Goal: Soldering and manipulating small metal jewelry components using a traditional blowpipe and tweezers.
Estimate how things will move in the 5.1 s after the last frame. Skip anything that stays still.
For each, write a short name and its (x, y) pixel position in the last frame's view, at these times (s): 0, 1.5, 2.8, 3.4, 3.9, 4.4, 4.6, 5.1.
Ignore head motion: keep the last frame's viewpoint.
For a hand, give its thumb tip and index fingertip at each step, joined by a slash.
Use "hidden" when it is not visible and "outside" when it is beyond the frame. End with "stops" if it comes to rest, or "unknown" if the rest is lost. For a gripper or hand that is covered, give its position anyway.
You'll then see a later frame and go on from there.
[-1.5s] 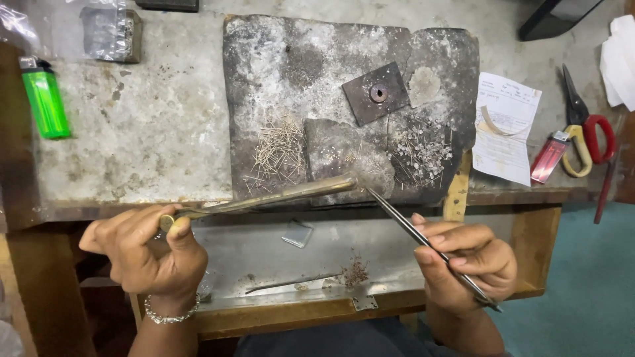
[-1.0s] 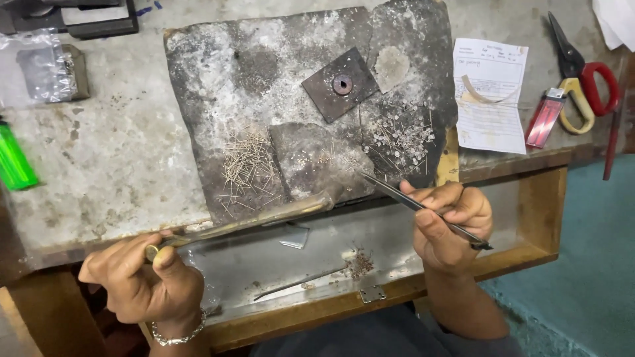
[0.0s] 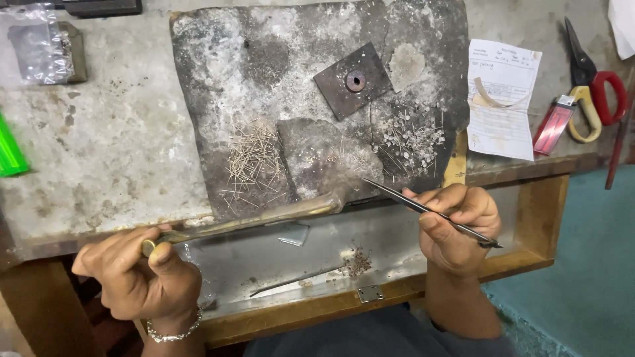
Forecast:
brass soldering blowpipe torch: (246, 224) (248, 227) (246, 226) (246, 228) (234, 227) (225, 224) (227, 225) (222, 221)
steel tweezers: (431, 213) (429, 213) (428, 214) (428, 214) (427, 214) (430, 259) (400, 275) (466, 276)
tiny metal jewelry component: hidden (353, 186) (352, 187) (353, 186) (350, 191) (349, 246) hidden hidden
left hand: (161, 248)/(152, 238) (161, 249)/(153, 239) (163, 249)/(152, 240) (163, 249)/(153, 240) (147, 253)/(139, 243) (140, 260)/(129, 246) (142, 261)/(129, 248) (130, 263)/(128, 253)
right hand: (426, 220)/(454, 219) (425, 219)/(452, 218) (425, 220)/(451, 219) (426, 221)/(453, 219) (426, 222)/(452, 219) (422, 262)/(449, 261) (382, 272)/(396, 272) (458, 282)/(488, 286)

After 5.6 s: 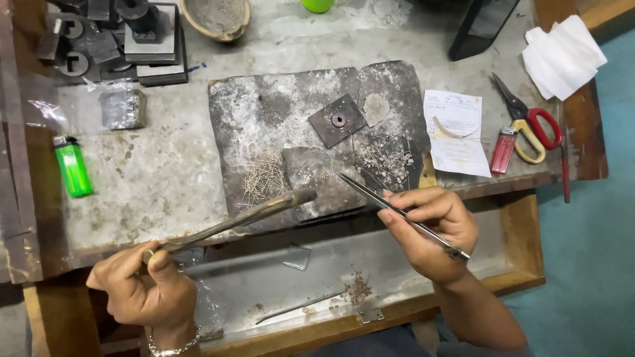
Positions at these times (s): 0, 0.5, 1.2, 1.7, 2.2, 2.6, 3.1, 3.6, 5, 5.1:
brass soldering blowpipe torch: (231, 223) (232, 226) (234, 219) (255, 219) (260, 219) (266, 224) (265, 222) (267, 224) stops
steel tweezers: (404, 216) (388, 214) (392, 219) (416, 231) (425, 220) (422, 224) (413, 225) (417, 224) (411, 224) (411, 224)
left hand: (157, 252)/(152, 246) (157, 254)/(150, 251) (166, 252)/(158, 248) (192, 250)/(181, 248) (192, 248)/(183, 247) (201, 246)/(195, 242) stops
right hand: (385, 215)/(413, 220) (367, 207)/(391, 220) (370, 213)/(391, 225) (406, 236)/(435, 239) (419, 222)/(440, 224) (418, 226)/(441, 230) (410, 230)/(431, 231) stops

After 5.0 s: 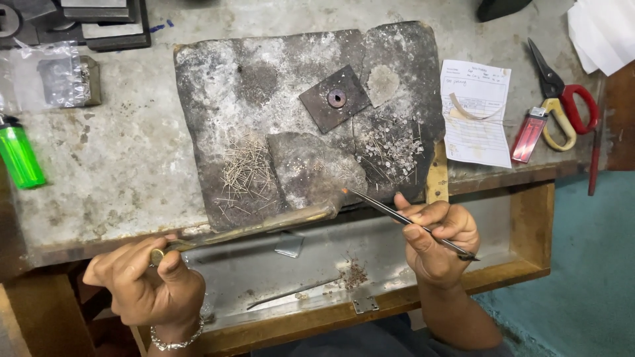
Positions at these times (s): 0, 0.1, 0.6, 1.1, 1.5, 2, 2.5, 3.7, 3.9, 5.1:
brass soldering blowpipe torch: (248, 229) (248, 229) (248, 229) (248, 229) (239, 231) (223, 230) (213, 236) (200, 237) (203, 231) (214, 233)
steel tweezers: (414, 225) (414, 225) (414, 225) (414, 226) (414, 226) (416, 226) (392, 293) (430, 220) (429, 216) (389, 247)
left hand: (167, 256)/(161, 247) (169, 254)/(162, 245) (169, 253)/(162, 246) (169, 254)/(163, 247) (152, 258)/(147, 253) (140, 267)/(128, 255) (120, 279)/(117, 265) (104, 284)/(118, 274) (110, 278)/(115, 267) (119, 271)/(125, 264)
right hand: (410, 230)/(436, 234) (411, 230)/(436, 234) (411, 230)/(435, 235) (410, 230)/(436, 234) (410, 231)/(435, 234) (417, 232)/(440, 235) (377, 291)/(390, 299) (419, 216)/(448, 234) (417, 212)/(444, 225) (381, 248)/(408, 256)

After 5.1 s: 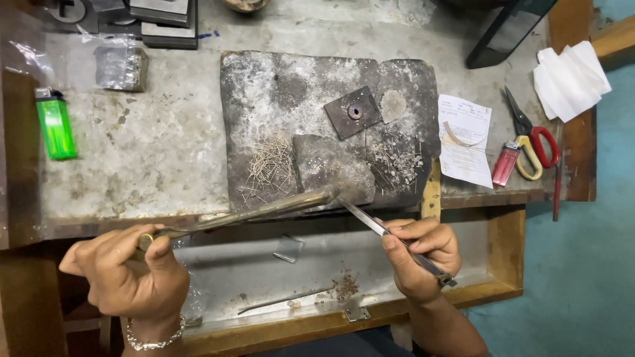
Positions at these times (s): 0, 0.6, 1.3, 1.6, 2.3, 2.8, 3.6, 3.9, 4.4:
brass soldering blowpipe torch: (240, 215) (236, 213) (232, 216) (232, 217) (243, 218) (234, 215) (229, 218) stops
steel tweezers: (396, 241) (388, 246) (423, 217) (423, 218) (386, 251) (421, 217) (415, 217) (415, 217) (417, 230)
left hand: (155, 237)/(153, 236) (154, 229)/(149, 232) (153, 232)/(155, 240) (154, 237)/(140, 236) (161, 231)/(156, 228) (155, 233)/(152, 238) (148, 235)/(135, 235) (140, 236)/(129, 236) (132, 234)/(129, 238)
right hand: (388, 241)/(413, 249) (376, 251)/(405, 253) (414, 214)/(441, 222) (410, 215)/(436, 230) (372, 263)/(402, 266) (414, 215)/(439, 224) (398, 214)/(426, 227) (400, 215)/(425, 230) (403, 240)/(428, 250)

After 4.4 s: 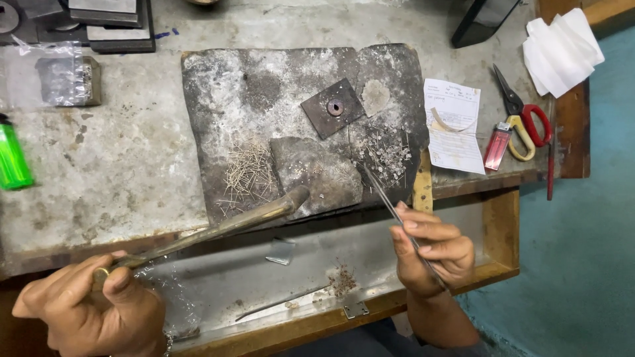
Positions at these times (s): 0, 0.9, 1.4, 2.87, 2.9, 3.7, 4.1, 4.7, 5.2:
steel tweezers: (407, 229) (408, 218) (404, 215) (401, 238) (401, 238) (403, 236) (404, 236) (404, 235) (415, 236)
left hand: (101, 265)/(100, 268) (97, 264)/(100, 269) (106, 264)/(100, 265) (113, 271)/(102, 267) (114, 273)/(102, 267) (109, 271)/(100, 268) (111, 272)/(104, 266) (114, 271)/(107, 265) (119, 272)/(118, 265)
right hand: (393, 240)/(419, 250) (396, 221)/(423, 232) (390, 216)/(416, 226) (391, 243)/(421, 247) (390, 242)/(421, 246) (393, 238)/(423, 245) (394, 238)/(425, 244) (396, 239)/(425, 245) (405, 239)/(434, 243)

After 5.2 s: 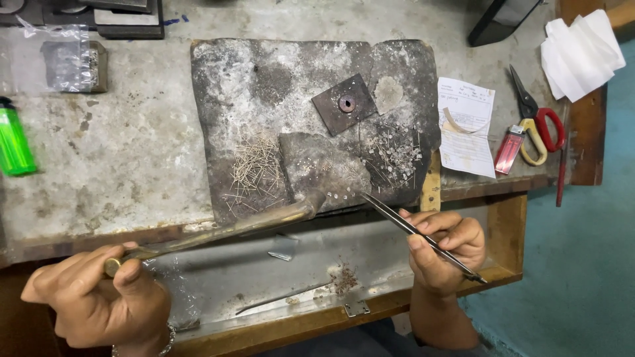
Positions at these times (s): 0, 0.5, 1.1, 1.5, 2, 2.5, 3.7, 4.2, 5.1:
brass soldering blowpipe torch: (218, 233) (219, 234) (215, 232) (221, 230) (234, 228) (231, 228) (226, 230) (220, 229) (232, 225)
steel tweezers: (425, 238) (423, 236) (416, 240) (392, 239) (399, 238) (398, 240) (395, 242) (384, 242) (403, 241)
left hand: (125, 264)/(124, 256) (123, 263)/(126, 257) (118, 264)/(109, 258) (129, 252)/(129, 251) (148, 244)/(139, 245) (140, 240)/(136, 242) (134, 253)/(137, 251) (126, 254)/(131, 251) (144, 250)/(136, 245)
right hand: (414, 241)/(444, 246) (412, 238)/(442, 245) (405, 244)/(436, 250) (384, 249)/(413, 245) (388, 244)/(417, 244) (387, 246)/(416, 247) (384, 250)/(412, 252) (371, 249)/(398, 251) (390, 244)/(420, 250)

